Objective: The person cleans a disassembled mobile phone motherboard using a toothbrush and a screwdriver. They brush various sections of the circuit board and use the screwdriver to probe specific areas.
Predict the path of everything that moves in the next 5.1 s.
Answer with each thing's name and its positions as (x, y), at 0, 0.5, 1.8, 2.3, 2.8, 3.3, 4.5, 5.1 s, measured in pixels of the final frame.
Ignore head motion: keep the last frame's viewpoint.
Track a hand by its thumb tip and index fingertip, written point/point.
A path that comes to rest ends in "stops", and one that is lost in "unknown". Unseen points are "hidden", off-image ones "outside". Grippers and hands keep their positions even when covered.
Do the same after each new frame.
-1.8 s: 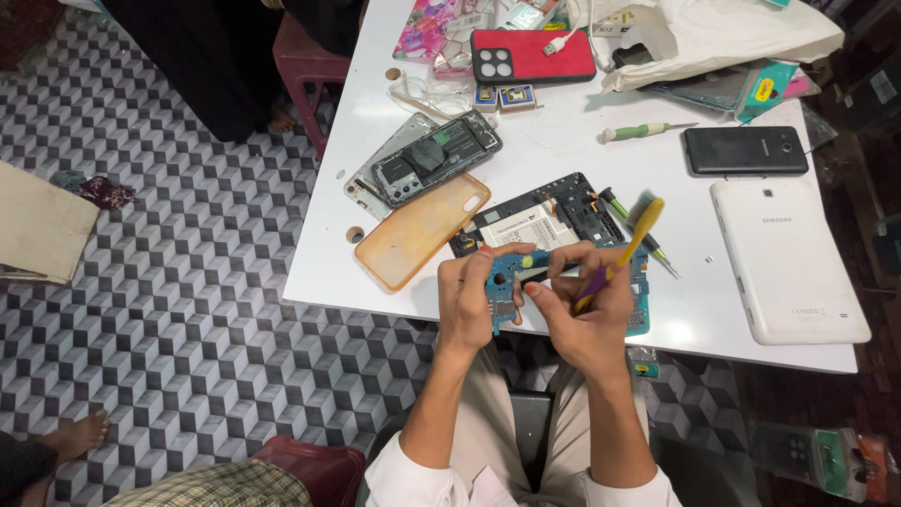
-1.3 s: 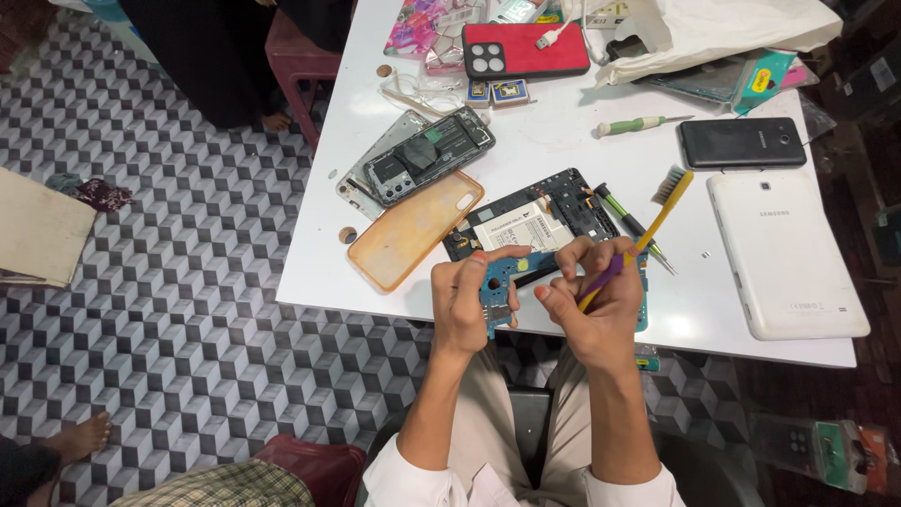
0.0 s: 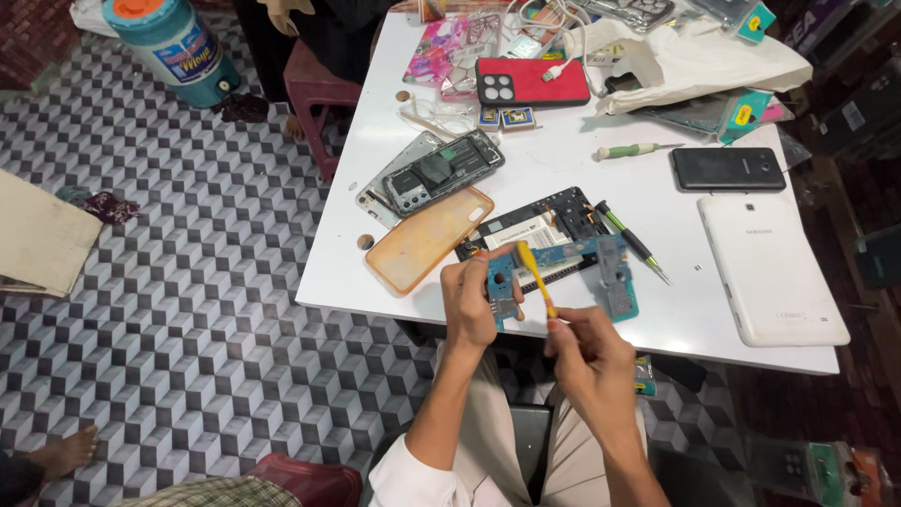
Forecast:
yellow and purple toothbrush: (549, 306) (543, 310) (546, 296) (544, 273) (547, 269) (551, 292) (547, 318) (545, 319)
right hand: (552, 335)/(547, 331) (544, 337)/(542, 334) (549, 321)/(553, 313) (524, 285)/(534, 275) (525, 293)/(530, 277) (556, 315)/(553, 281) (575, 336)/(548, 316) (563, 339)/(545, 315)

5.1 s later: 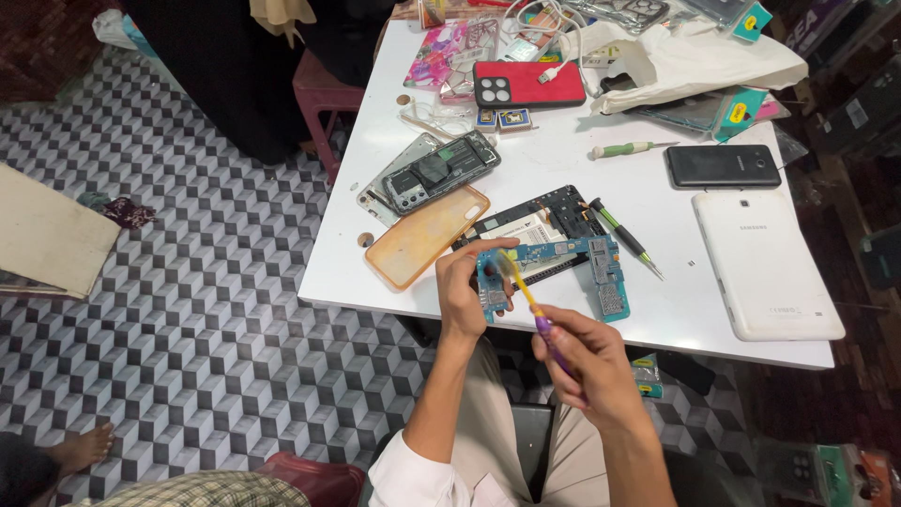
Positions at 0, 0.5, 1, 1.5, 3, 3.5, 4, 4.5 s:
blue circuit board: (549, 251) (550, 251) (547, 254) (549, 246) (539, 243) (535, 240) (535, 237) (532, 233)
yellow and purple toothbrush: (536, 313) (522, 311) (522, 313) (514, 341) (505, 323) (508, 337) (514, 357) (513, 360)
left hand: (469, 254)/(516, 246) (469, 255)/(511, 243) (459, 246)/(513, 247) (467, 240)/(515, 243) (449, 230)/(505, 246) stops
right hand: (554, 332)/(537, 309) (530, 336)/(523, 305) (531, 346)/(525, 313) (522, 366)/(517, 331) (517, 358)/(509, 316) (516, 366)/(506, 324) (520, 382)/(510, 344) (519, 383)/(509, 344)

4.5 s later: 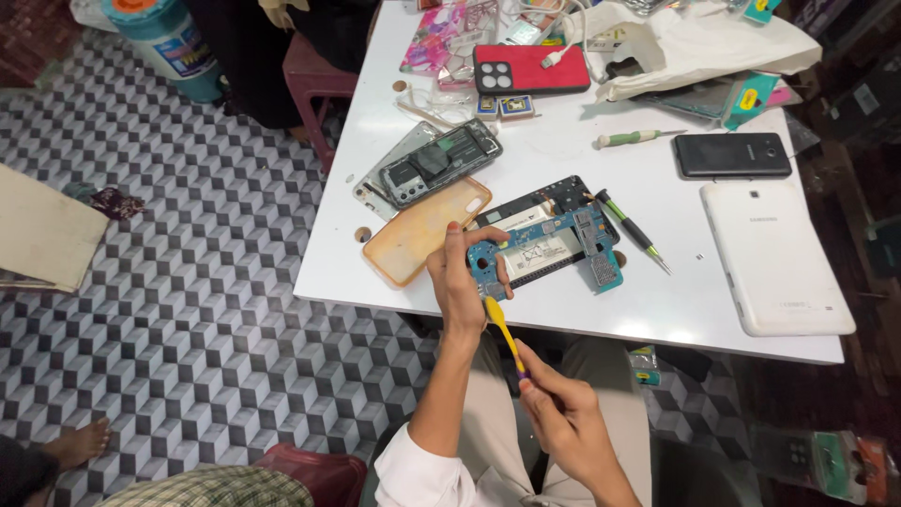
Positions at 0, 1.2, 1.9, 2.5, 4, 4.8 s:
yellow and purple toothbrush: (517, 359) (516, 348) (526, 334) (537, 340) (522, 360) (536, 350)
right hand: (523, 383)/(513, 342) (525, 377)/(515, 336) (531, 364)/(525, 324) (541, 387)/(538, 346) (524, 384)/(519, 342) (534, 391)/(534, 349)

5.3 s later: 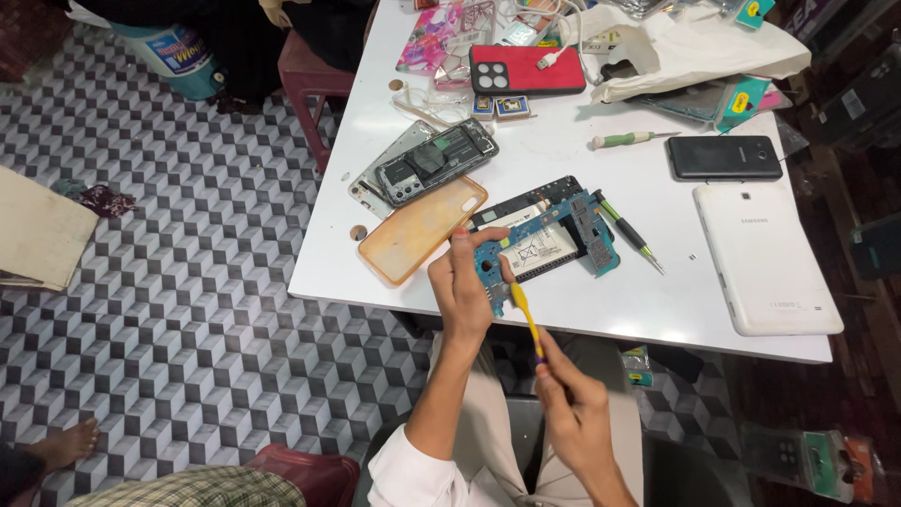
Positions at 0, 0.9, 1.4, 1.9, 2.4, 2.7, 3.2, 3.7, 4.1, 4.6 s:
yellow and purple toothbrush: (536, 342) (518, 336) (535, 331) (534, 320) (641, 311) (681, 242) (719, 259) (626, 274) (621, 276) (617, 279)
black and green screwdriver: (628, 231) (628, 231) (628, 231) (628, 231) (628, 231) (628, 231) (681, 290) (588, 297) stops
right hand: (535, 383)/(534, 342) (531, 362)/(529, 323) (536, 367)/(533, 324) (531, 364)/(530, 324) (612, 313)/(616, 312) (641, 260)/(663, 236) (651, 267)/(650, 273) (560, 292)/(554, 284) (555, 289)/(548, 280) (556, 290)/(547, 286)

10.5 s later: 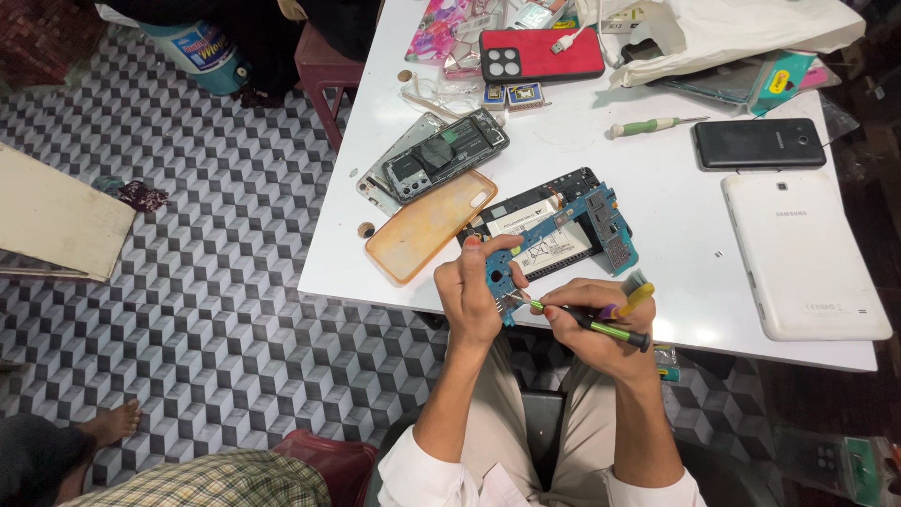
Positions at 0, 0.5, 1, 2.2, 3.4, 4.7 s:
yellow and purple toothbrush: (622, 310) (621, 316) (618, 318) (668, 274) (509, 317) (521, 317)
black and green screwdriver: (583, 323) (580, 323) (577, 324) (667, 304) (661, 283) (661, 283)
left hand: (469, 241)/(521, 243) (468, 241)/(521, 243) (470, 242)/(520, 245) (471, 239)/(521, 243) (456, 232)/(515, 232) (462, 241)/(489, 206)
right hand: (547, 310)/(549, 302) (545, 312)/(544, 304) (543, 312)/(542, 303) (621, 274)/(628, 313) (506, 340)/(516, 317) (531, 334)/(532, 298)

